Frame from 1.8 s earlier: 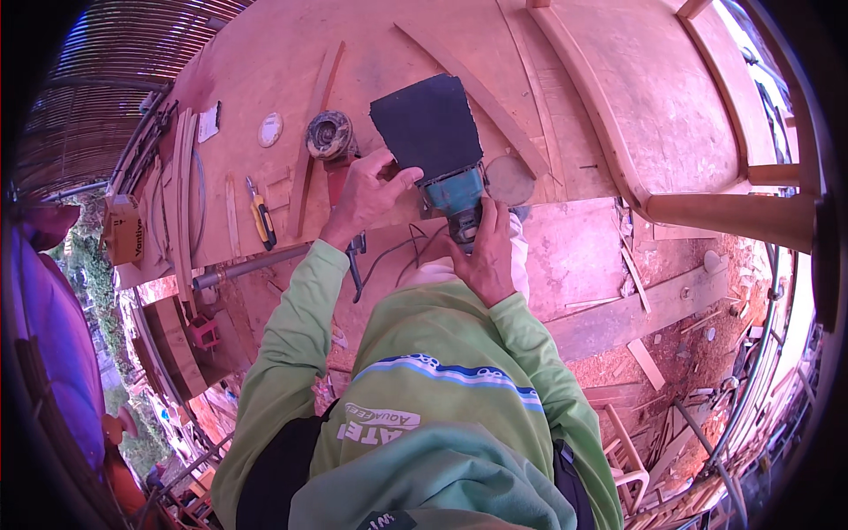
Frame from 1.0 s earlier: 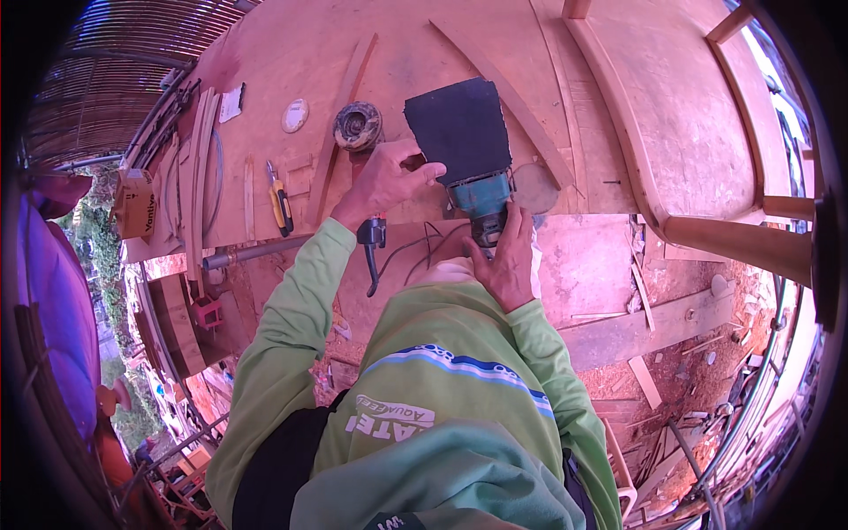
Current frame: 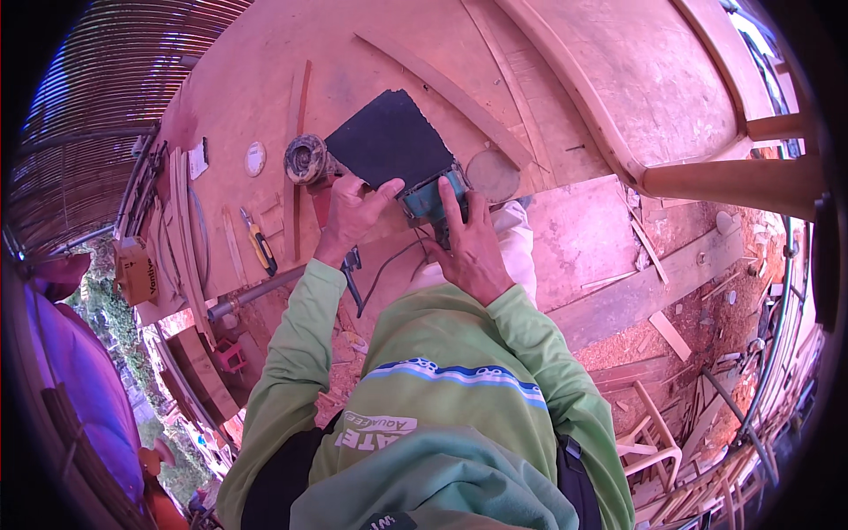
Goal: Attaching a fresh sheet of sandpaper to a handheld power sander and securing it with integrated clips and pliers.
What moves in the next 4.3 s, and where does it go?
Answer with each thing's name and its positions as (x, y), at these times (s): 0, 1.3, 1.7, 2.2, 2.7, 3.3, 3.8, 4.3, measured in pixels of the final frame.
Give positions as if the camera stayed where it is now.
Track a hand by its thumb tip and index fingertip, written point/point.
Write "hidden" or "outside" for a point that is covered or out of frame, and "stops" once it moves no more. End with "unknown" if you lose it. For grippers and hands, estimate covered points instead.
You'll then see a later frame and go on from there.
teal palm sander: (435, 205) (436, 209) (446, 208) (445, 208) (444, 210) (447, 223) (443, 210) (440, 210)
black sandpaper sheet with white backing: (390, 143) (397, 141) (412, 139) (415, 145) (422, 163) (425, 169) (421, 161) (416, 162)
left hand: (396, 184)/(393, 173) (406, 175)/(403, 170) (419, 174)/(413, 169) (420, 187)/(392, 160) (420, 221)/(401, 179) (419, 229)/(403, 187) (414, 220)/(398, 176) (407, 223)/(393, 177)
right hand: (432, 246)/(445, 179) (431, 239)/(470, 173) (435, 238)/(474, 173) (437, 238)/(475, 171) (437, 243)/(470, 170) (477, 200)/(455, 163) (467, 190)/(452, 156) (460, 191)/(443, 159)

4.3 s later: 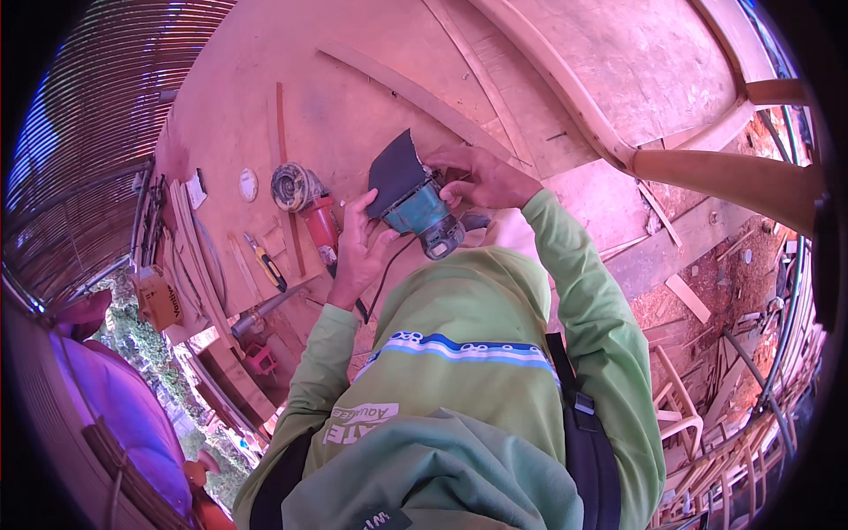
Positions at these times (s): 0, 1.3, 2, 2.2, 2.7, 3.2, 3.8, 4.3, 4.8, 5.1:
teal palm sander: (425, 217) (452, 198) (409, 198) (405, 199) (406, 196) (434, 203) (419, 202) stops
black sandpaper sheet with white backing: (396, 172) (385, 123) (357, 139) (345, 164) (348, 161) (395, 155) (387, 187) (395, 173) (393, 167) (402, 167)
left hand: (396, 233)/(376, 191) (361, 213)/(352, 183) (386, 223)/(373, 188) (373, 204)/(368, 181) (382, 198)/(379, 179) (371, 139)/(357, 122) (394, 179)/(398, 172) (401, 178)/(410, 171) (387, 174)/(390, 183) (391, 174)/(401, 175)
right hand: (442, 197)/(421, 166) (482, 209)/(475, 188) (453, 189)/(426, 194) (456, 185)/(416, 202) (451, 242)/(466, 185) (450, 232)/(455, 197) (443, 232)/(430, 177) (432, 232)/(419, 172) stops

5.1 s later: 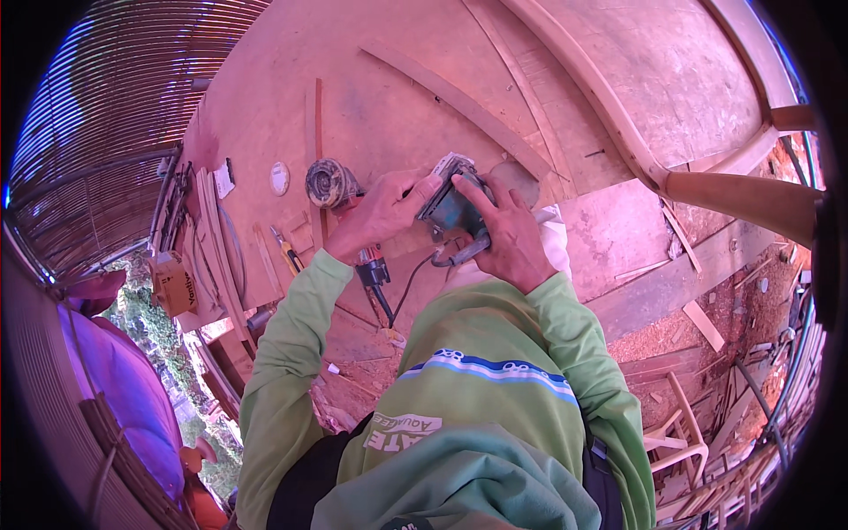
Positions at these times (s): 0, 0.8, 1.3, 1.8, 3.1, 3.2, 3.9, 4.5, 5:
left hand: (432, 178)/(440, 180) (430, 179)/(441, 170) (443, 190)/(438, 168) (447, 185)/(441, 169) (442, 174)/(429, 173) (442, 175)/(430, 172) stops
right hand: (465, 237)/(457, 180) (465, 238)/(474, 175) (464, 235)/(472, 175) (464, 234)/(469, 176) (463, 235)/(468, 175) (463, 235)/(468, 175) (463, 238)/(473, 176) (461, 240)/(464, 173) (458, 240)/(449, 178)

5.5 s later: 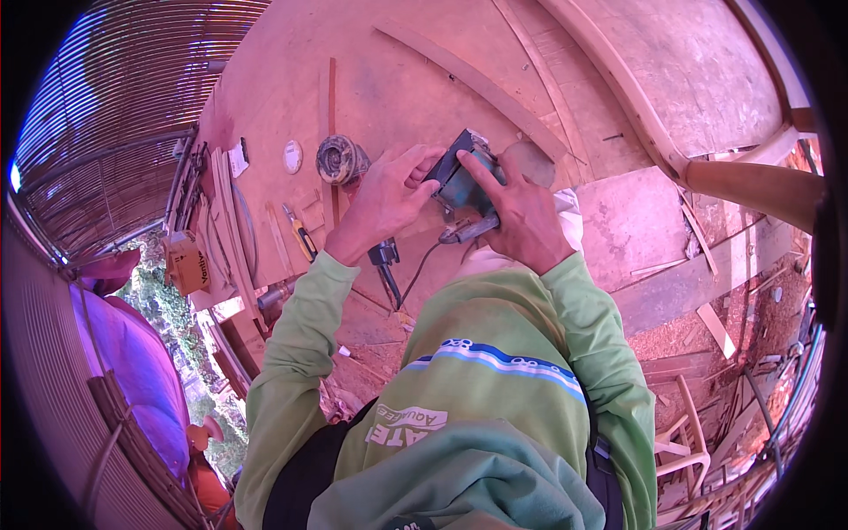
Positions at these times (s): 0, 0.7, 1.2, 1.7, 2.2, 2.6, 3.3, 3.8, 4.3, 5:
black sandpaper sheet with white backing: (448, 160) (448, 162) (447, 163) (449, 163) (444, 169) (445, 170) (447, 170) (453, 172) (449, 168) (440, 181)
left hand: (435, 183)/(440, 154) (430, 187)/(435, 164) (423, 184)/(432, 164) (435, 175)/(446, 155) (429, 162)/(442, 157) (440, 152)/(439, 151) (452, 161)/(444, 157) (457, 167)/(463, 154) (441, 175)/(452, 145) (423, 210)/(435, 172)
right hand: (472, 218)/(463, 154) (470, 219)/(463, 155) (475, 216)/(474, 147) (475, 216)/(487, 143) (476, 219)/(486, 148) (479, 221)/(487, 147) (480, 220)/(488, 147) (481, 223)/(493, 148) (488, 238)/(485, 160) (485, 233)/(466, 187)

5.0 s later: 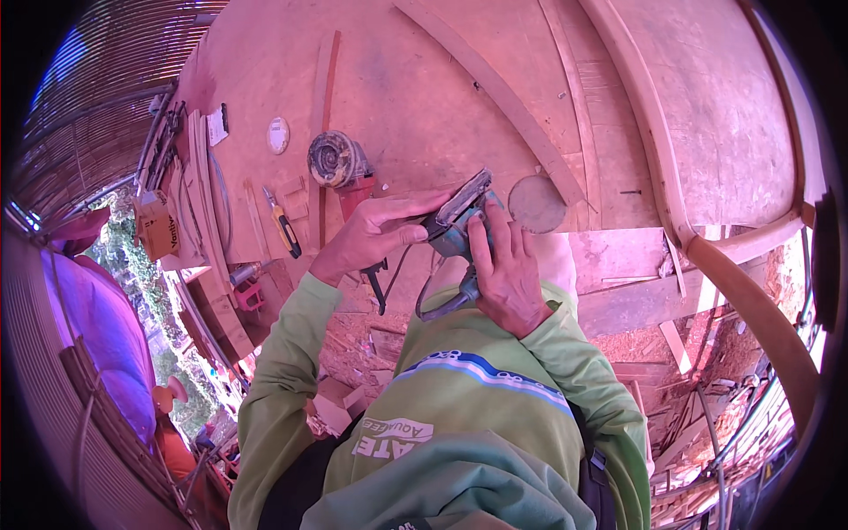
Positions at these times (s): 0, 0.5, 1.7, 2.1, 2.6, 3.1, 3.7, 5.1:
teal palm sander: (462, 227) (452, 223) (467, 242) (469, 235) (487, 208) (495, 196) (498, 202) (508, 189)
black sandpaper sheet with white backing: (448, 207) (435, 207) (444, 223) (445, 221) (465, 187) (471, 175) (474, 171) (445, 154)
left hand: (426, 236)/(444, 196) (410, 238)/(426, 200) (419, 262)/(436, 223) (424, 261)/(440, 219) (467, 193)/(469, 167) (477, 178)/(477, 158) (465, 188)/(457, 152) (419, 128)/(426, 127)
right hand: (483, 262)/(475, 218) (472, 258)/(459, 218) (471, 267)/(462, 244) (480, 261)/(469, 238) (495, 248)/(513, 174) (498, 245)/(533, 167) (556, 190)/(551, 157) (519, 228)/(539, 177)

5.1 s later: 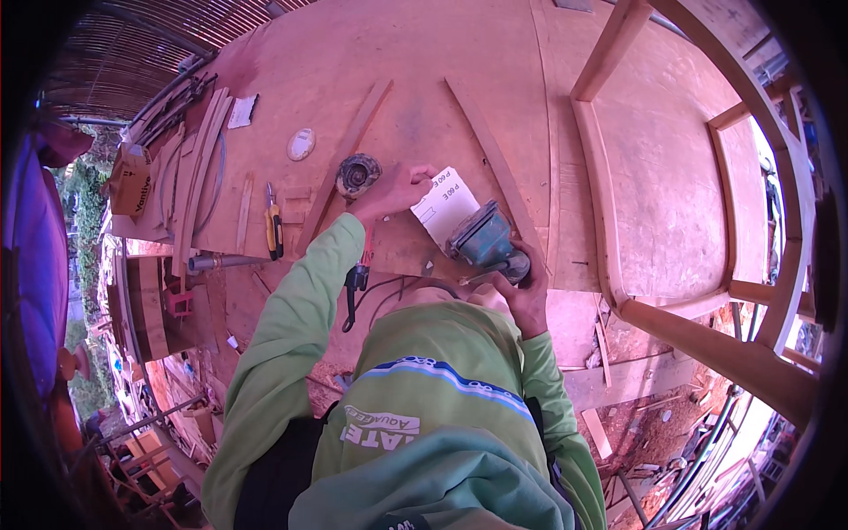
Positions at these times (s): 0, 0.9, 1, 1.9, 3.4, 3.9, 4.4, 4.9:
teal palm sander: (488, 244) (534, 227) (530, 221) (509, 229) (510, 226) (473, 249) (500, 262) (505, 264)
black sandpaper sheet with white backing: (445, 205) (510, 164) (498, 149) (479, 168) (434, 232) (436, 247) (446, 254) (446, 254)
left hand: (433, 179)/(436, 181) (487, 198)/(489, 179) (490, 201)/(499, 175) (454, 213)/(445, 196) (418, 250)/(427, 219) (378, 201)/(404, 189) (426, 240)/(422, 233) (422, 236)/(417, 234)
right hand: (490, 275)/(513, 240) (568, 242)/(528, 227) (567, 239)/(532, 226) (548, 230)/(497, 230) (547, 212)/(527, 210) (501, 284)/(500, 233) (523, 289)/(520, 243) (518, 290)/(534, 237)

